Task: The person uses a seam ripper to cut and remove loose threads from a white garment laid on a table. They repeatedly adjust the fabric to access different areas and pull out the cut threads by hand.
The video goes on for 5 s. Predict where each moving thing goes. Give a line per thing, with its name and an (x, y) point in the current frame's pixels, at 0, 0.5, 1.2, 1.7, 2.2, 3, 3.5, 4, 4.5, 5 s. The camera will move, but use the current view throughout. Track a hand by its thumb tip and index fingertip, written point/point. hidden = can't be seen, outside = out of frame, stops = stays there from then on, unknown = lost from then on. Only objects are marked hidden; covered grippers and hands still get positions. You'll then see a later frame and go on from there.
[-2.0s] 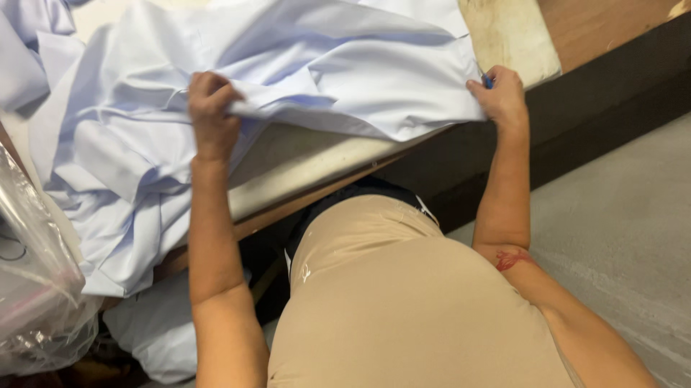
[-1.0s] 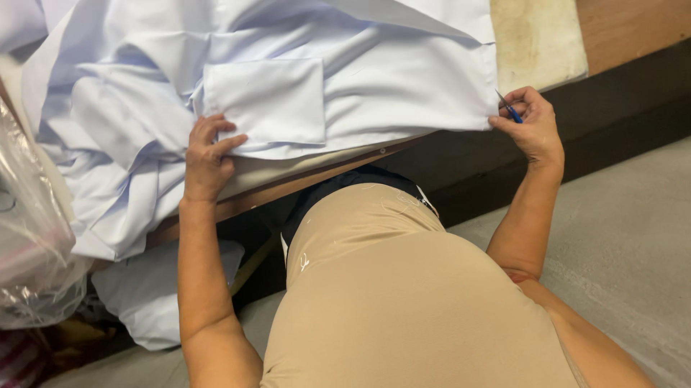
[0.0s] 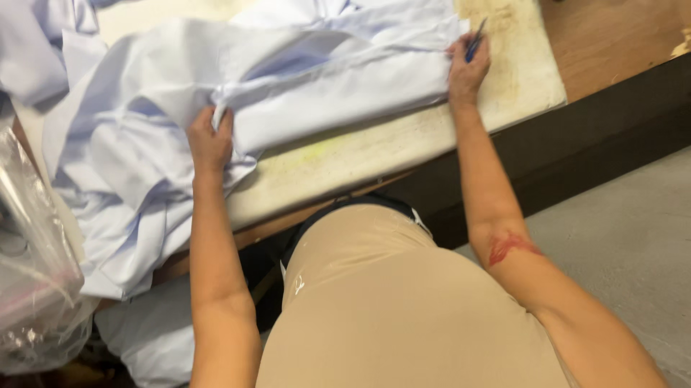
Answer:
white shirt: (227, 102) (233, 112) (226, 113) (213, 116) (269, 88) (216, 89) (223, 100) (225, 99) (224, 107) (227, 99)
blue thread snips: (475, 41) (504, 45) (436, 56) (453, 61) (411, 75) (426, 66) (432, 67) (460, 64) (447, 52) (429, 69)
left hand: (230, 112)/(226, 114) (226, 118)/(223, 122) (333, 120)/(323, 76) (417, 66)/(398, 69) (400, 84)/(395, 88) (401, 66)/(398, 73) (403, 70)/(402, 77) (429, 77)/(409, 80) (410, 67)/(408, 76) (410, 65)/(410, 73)
right hand: (462, 35)/(465, 34) (488, 38)/(493, 31) (427, 62)/(434, 63) (437, 62)/(438, 68) (398, 74)/(403, 76) (424, 72)/(433, 66) (430, 68)/(439, 72) (452, 55)/(456, 58) (440, 50)/(442, 51) (427, 75)/(441, 73)

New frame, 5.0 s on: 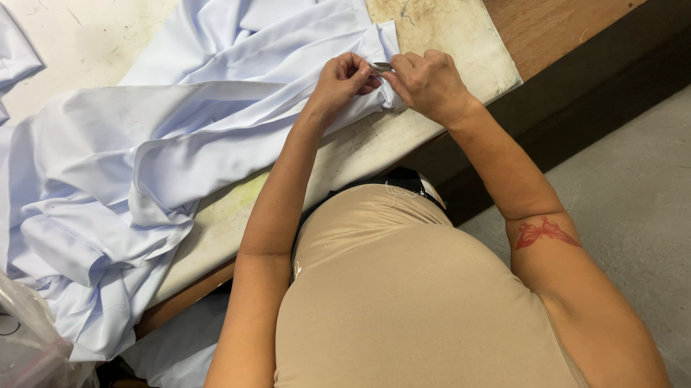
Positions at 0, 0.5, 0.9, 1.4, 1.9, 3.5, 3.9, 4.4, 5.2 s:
white shirt: (184, 140) (185, 139) (184, 137) (186, 137) (180, 138) hidden (153, 137) (157, 153) (157, 153)
blue thread snips: (387, 68) (388, 65) (417, 39) (399, 55) (383, 74) hidden (355, 28) (412, 57) (427, 40)
left hand: (369, 63)/(371, 71) (371, 64)/(371, 71) (389, 77)/(377, 77) (368, 67)/(363, 72) (369, 68)/(367, 74) (261, 52)/(260, 58) (312, 62)/(309, 67) (315, 57)/(312, 63) (342, 161)/(362, 143)
right hand: (386, 75)/(400, 70) (388, 70)/(403, 69) (401, 30)/(407, 34) (388, 56)/(395, 51) (382, 84)/(399, 80) unknown

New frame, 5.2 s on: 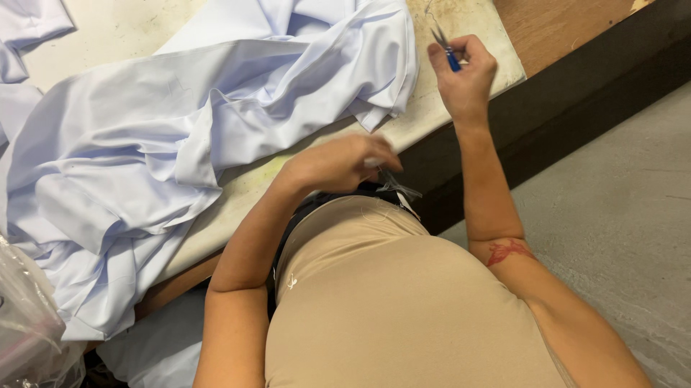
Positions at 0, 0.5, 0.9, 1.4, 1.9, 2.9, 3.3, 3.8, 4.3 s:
white shirt: (194, 129) (194, 130) (196, 126) (133, 147) (148, 142) (176, 131) (188, 137) (209, 133) (207, 128)
blue thread snips: (448, 53) (430, 83) (423, 64) (400, 65) (396, 74) (404, 59) (464, 1) (422, 88) (413, 90)
left hand: (362, 157)/(384, 141) (237, 153)/(232, 143) (233, 160)/(226, 144) (379, 93)/(365, 43) (376, 80)/(378, 64) (337, 30)/(351, 48) (357, 44)/(358, 30) (330, 121)/(317, 79) (359, 110)/(374, 98)
right hand: (427, 50)/(439, 56) (423, 98)/(424, 82) (407, 69)/(415, 64) (380, 78)/(383, 71) (379, 75)/(380, 66) (381, 80)/(385, 74) (439, 2)/(445, 2) (406, 96)/(414, 97) (401, 97)/(414, 92)

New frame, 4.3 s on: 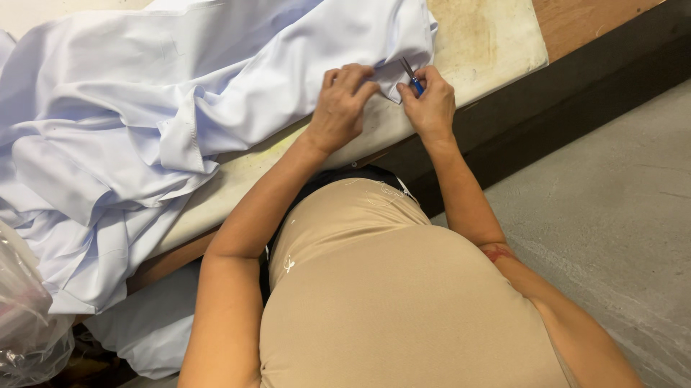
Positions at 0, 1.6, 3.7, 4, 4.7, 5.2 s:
white shirt: (200, 108) (213, 124) (175, 182) (174, 169) (143, 160) (186, 145)
blue thread snips: (412, 80) (276, 119) hidden (206, 189) (202, 133) (199, 101)
left hand: (357, 97)/(373, 86) (123, 254)/(48, 271) (68, 313)/(62, 301) (106, 245)/(77, 244) (64, 234)/(19, 203) (84, 228)/(35, 199)
right hand: (400, 86)/(414, 82) (267, 134)/(250, 95) (335, 35)/(311, 21) (206, 187)/(183, 195) (142, 33)/(122, 36) (196, 98)/(190, 96)

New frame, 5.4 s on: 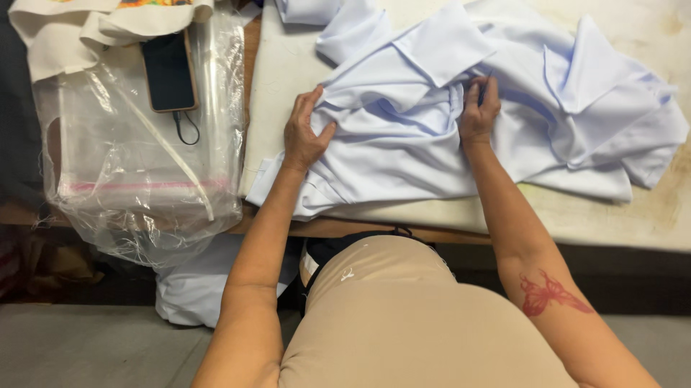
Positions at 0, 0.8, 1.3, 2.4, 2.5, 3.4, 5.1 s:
white shirt: (464, 119) (481, 129) (485, 135) (515, 140) (513, 140) (525, 143) (501, 135)
blue thread snips: (480, 92) (518, 185) (510, 184) (504, 161) (501, 160) (505, 178) (489, 136)
left hand: (329, 125)/(319, 86) (474, 119)/(478, 85) (470, 75)/(471, 76) (478, 143)/(482, 137) (479, 143)/(484, 137) (462, 155)/(480, 149) unknown
right hand: (476, 84)/(473, 85) (514, 173)/(509, 174) (509, 173)/(506, 179) (497, 154)/(497, 154) (496, 152)/(493, 155) (496, 169)/(498, 171) (478, 127)/(491, 130)

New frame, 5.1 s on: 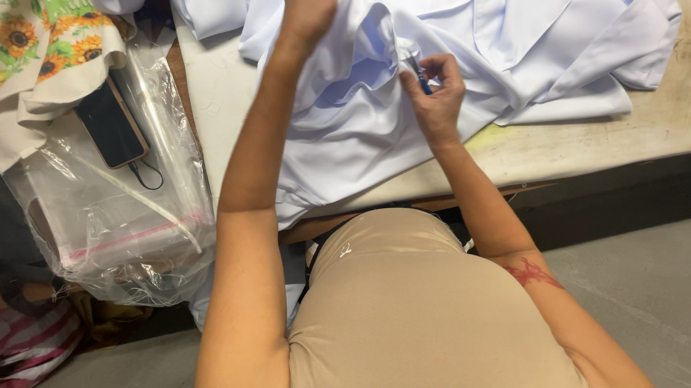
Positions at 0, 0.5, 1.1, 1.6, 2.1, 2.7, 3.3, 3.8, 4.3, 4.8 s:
blue thread snips: (420, 75) (448, 61) (446, 62) (447, 67) (435, 81) (446, 84) (449, 88) (447, 81) (459, 60) (452, 61)
right hand: (403, 71)/(421, 68) (430, 74)/(433, 70) (428, 76)/(431, 73) (430, 80)/(426, 81) (414, 72)/(421, 67) (435, 76)/(448, 84) (430, 72)/(438, 85) (429, 72)/(440, 85) (449, 64)/(451, 69) (437, 56)/(435, 70)

